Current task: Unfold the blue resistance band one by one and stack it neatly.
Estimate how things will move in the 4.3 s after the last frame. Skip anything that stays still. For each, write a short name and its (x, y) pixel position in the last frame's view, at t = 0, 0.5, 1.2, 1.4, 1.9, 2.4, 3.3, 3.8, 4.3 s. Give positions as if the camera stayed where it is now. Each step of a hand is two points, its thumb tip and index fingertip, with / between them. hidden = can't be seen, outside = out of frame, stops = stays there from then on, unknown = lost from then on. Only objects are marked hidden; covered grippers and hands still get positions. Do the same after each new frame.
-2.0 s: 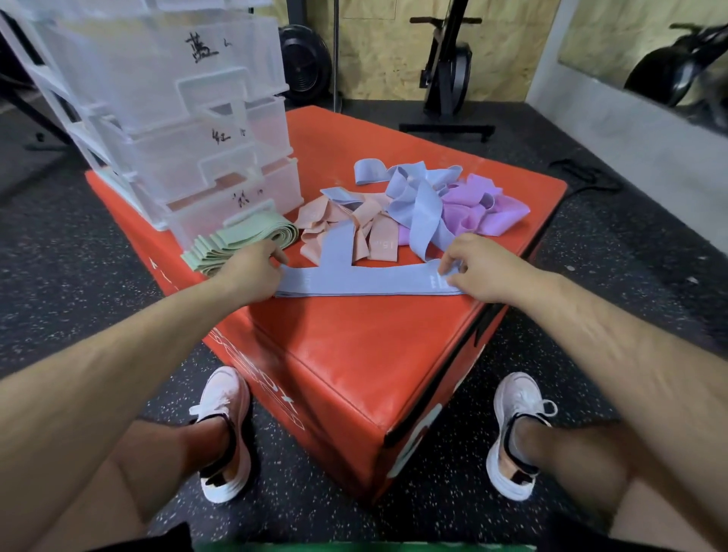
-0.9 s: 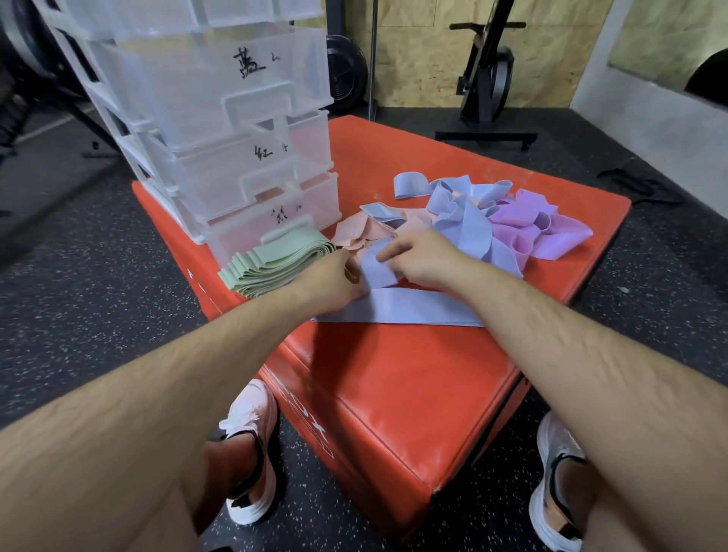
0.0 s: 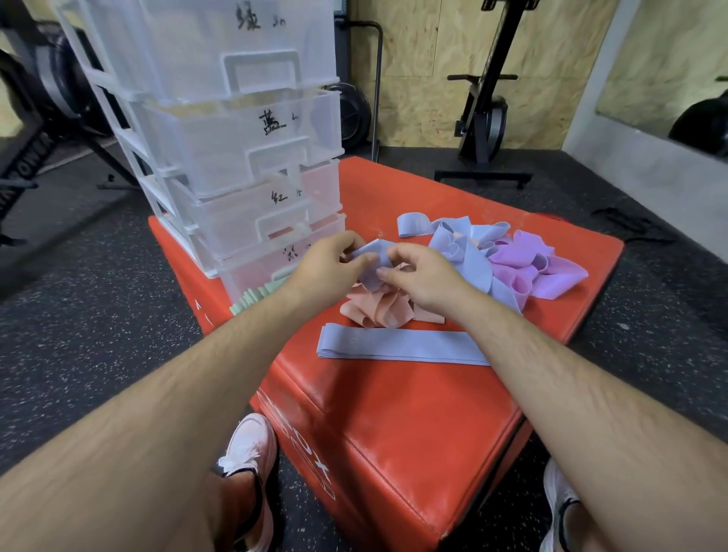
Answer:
blue resistance band: (372, 261) (348, 222) (385, 250) (393, 303) (404, 339) (411, 344) (426, 348) stops
blue resistance band: (475, 265) (475, 265) (475, 265) (475, 265) (475, 265) (475, 265) (502, 288) (501, 261) (432, 265)
left hand: (372, 253)/(364, 261) (307, 191)/(310, 197) (308, 244)/(305, 249) (314, 302)/(302, 298) (337, 334)/(333, 314) (360, 363)/(357, 335) (474, 336)/(478, 315) (476, 268)/(464, 259) (412, 259)/(417, 259)
right hand: (381, 273)/(385, 272) (379, 255)/(381, 256) (455, 235)/(456, 237) (459, 295)/(462, 288) (469, 339)/(469, 332) (480, 374)/(466, 338) (516, 320)/(514, 308) (502, 255)/(497, 235) (430, 264)/(425, 249)

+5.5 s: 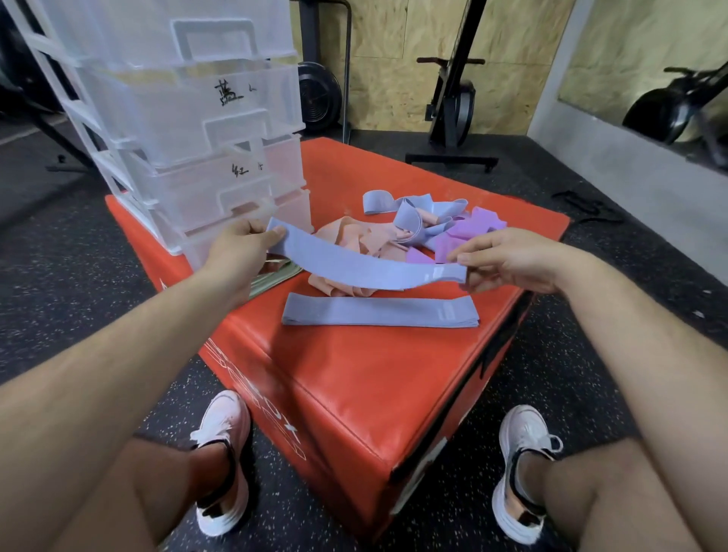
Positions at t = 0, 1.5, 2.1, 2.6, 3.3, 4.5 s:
blue resistance band: (364, 270) (383, 311) (383, 311) (383, 311) (383, 311) hidden
blue resistance band: (388, 204) (388, 204) (403, 213) (390, 193) (365, 223) (378, 309)
left hand: (283, 232)/(278, 237) (348, 295)/(344, 277) (396, 250)/(401, 235) (380, 205)/(364, 163) (349, 199)/(342, 208) (300, 291)/(299, 287)
right hand: (461, 265)/(450, 266) (427, 287)/(424, 275) (426, 247)/(410, 245) (416, 202)/(400, 198) (377, 240)/(383, 235) (447, 305)/(442, 296)

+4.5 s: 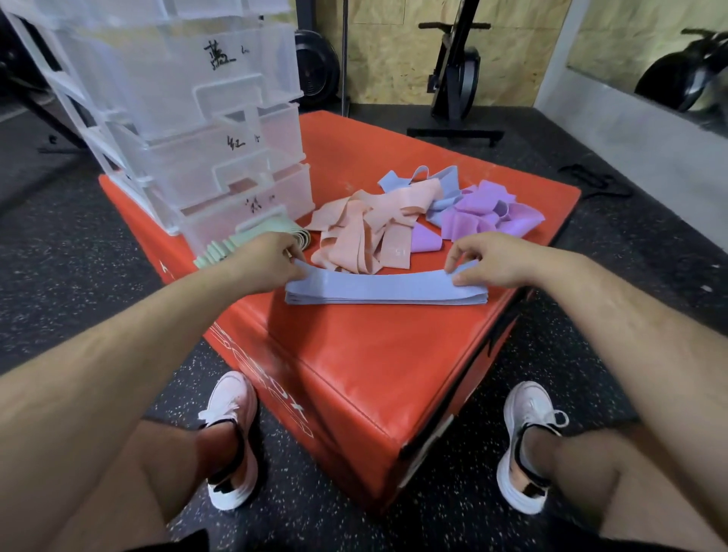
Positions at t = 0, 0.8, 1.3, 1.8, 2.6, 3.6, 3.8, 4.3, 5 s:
blue resistance band: (438, 208) (438, 208) (430, 199) (423, 190) (403, 202) (382, 222) (396, 225) (374, 216) (376, 215)
left hand: (303, 269)/(302, 265) (359, 270)/(349, 257) (423, 224)/(423, 212) (403, 211)/(405, 200) (400, 164)/(384, 166) (375, 163)/(371, 172) (375, 151)/(363, 178) (357, 168)/(352, 157) (298, 191)/(287, 180)
right hand: (455, 281)/(450, 272) (429, 267)/(431, 250) (426, 209)/(431, 214) (443, 179)/(425, 186) (434, 165)/(418, 155) (384, 195)/(392, 186) (383, 183)/(392, 180) (361, 208)/(368, 199) (438, 233)/(454, 230)

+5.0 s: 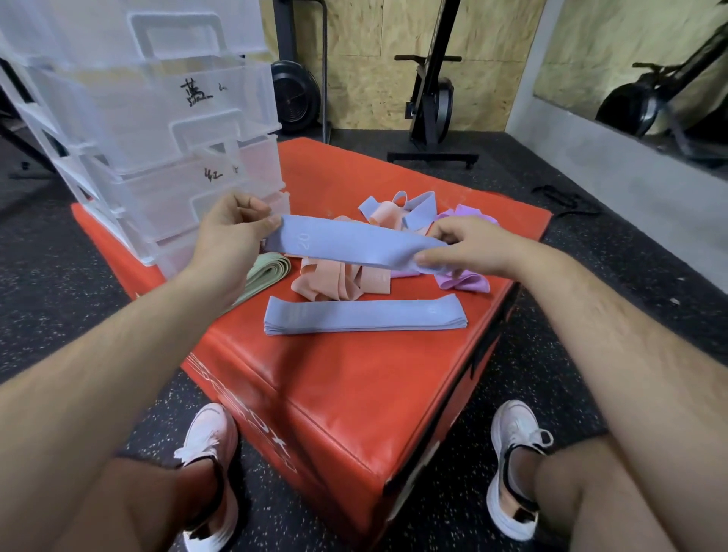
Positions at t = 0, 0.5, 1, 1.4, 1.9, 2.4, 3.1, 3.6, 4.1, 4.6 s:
blue resistance band: (355, 242) (360, 251) (369, 251) (365, 288) (366, 314) stops
blue resistance band: (415, 211) (415, 211) (415, 211) (415, 211) (415, 211) (415, 211) (415, 211) (411, 199) (428, 205) (377, 234)
left hand: (276, 222)/(265, 211) (258, 244)/(246, 237) (264, 262)/(255, 252) (270, 282)/(274, 273) (283, 300)/(286, 296) (311, 328)/(307, 311) (408, 240)/(408, 227) (385, 228)/(382, 214) (406, 188)/(394, 167) (377, 153)/(379, 164)
right hand: (416, 260)/(432, 256) (449, 264)/(445, 251) (477, 244)/(472, 230) (450, 273)/(444, 274) (452, 313)/(447, 304) (433, 331)/(425, 306) (411, 231)/(403, 226) (428, 186)/(415, 178) (441, 144)/(426, 115) (416, 173)/(398, 167)

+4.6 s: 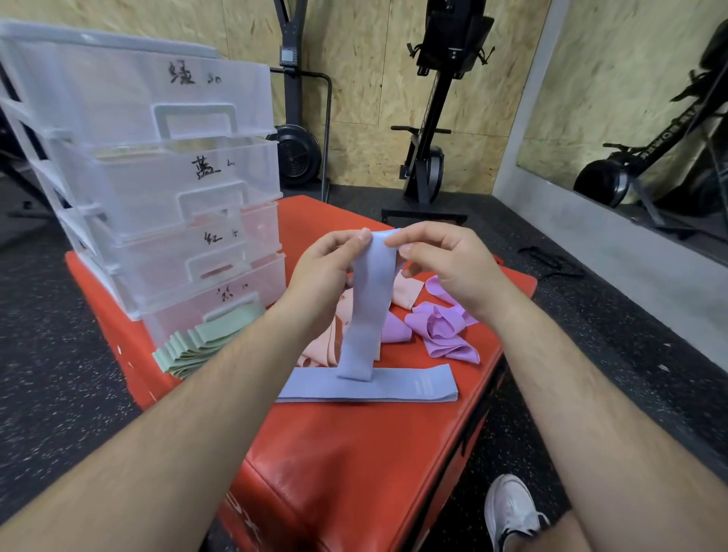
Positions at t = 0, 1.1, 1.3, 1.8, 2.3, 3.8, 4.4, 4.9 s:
blue resistance band: (369, 302) (361, 316) (344, 315) (338, 296) (362, 352) (372, 377) hidden hidden
stack of blue resistance bands: (358, 387) (358, 387) (358, 387) (358, 387) (358, 387) (373, 384) (393, 385) (395, 393)
left hand: (371, 232)/(373, 240) (339, 258)/(349, 247) (329, 261)/(343, 255) (266, 260)/(277, 249) (259, 346)/(260, 342) (367, 421)/(371, 384) (381, 425)/(383, 393) (369, 424)/(373, 388)
right hand: (407, 252)/(390, 247) (358, 268)/(350, 267) (353, 275)/(338, 248) (361, 323)/(367, 315) (446, 356)/(441, 343) (439, 382)/(444, 379) (453, 375)/(455, 370) (421, 352)/(429, 347)

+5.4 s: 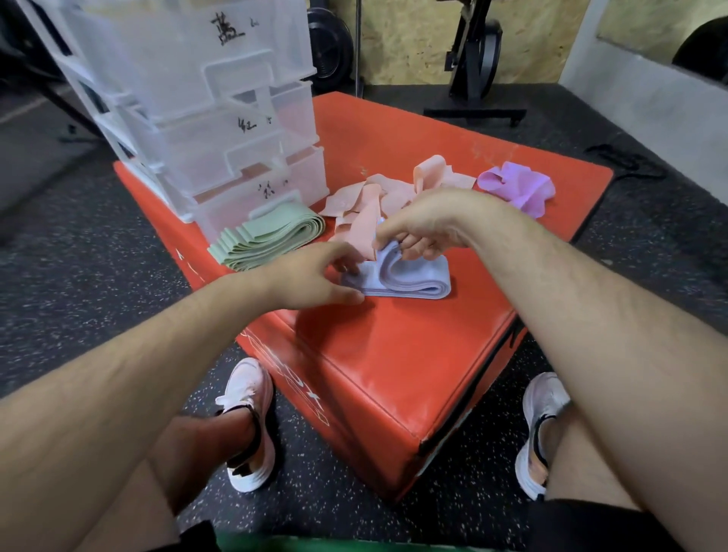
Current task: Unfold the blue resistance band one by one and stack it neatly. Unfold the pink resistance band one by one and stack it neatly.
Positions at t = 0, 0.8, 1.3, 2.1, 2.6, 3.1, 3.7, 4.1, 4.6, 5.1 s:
stack of blue resistance bands: (400, 274) (391, 277) (377, 240) (310, 184) (340, 180) (341, 163) (336, 162) (355, 155) (346, 182) (350, 170)
pile of pink resistance bands: (381, 203) (381, 203) (381, 203) (392, 203) (405, 201) (432, 200) stops
left hand: (360, 301)/(360, 267) (367, 270)/(354, 270) (386, 246)/(395, 221) (313, 181)/(316, 162) (342, 175)/(342, 160) (342, 159)/(340, 150) (329, 190)/(333, 167) (335, 188)/(338, 155) (334, 201)/(339, 178) (357, 198)/(364, 177)
right hand: (379, 249)/(386, 240) (419, 270)/(434, 268) (406, 212)/(405, 176) (341, 229)/(347, 214) (410, 179)/(418, 166) (345, 156)/(342, 161) (342, 161)/(345, 172) (363, 149)/(364, 148) (347, 182)/(359, 180) (377, 170)/(370, 177)

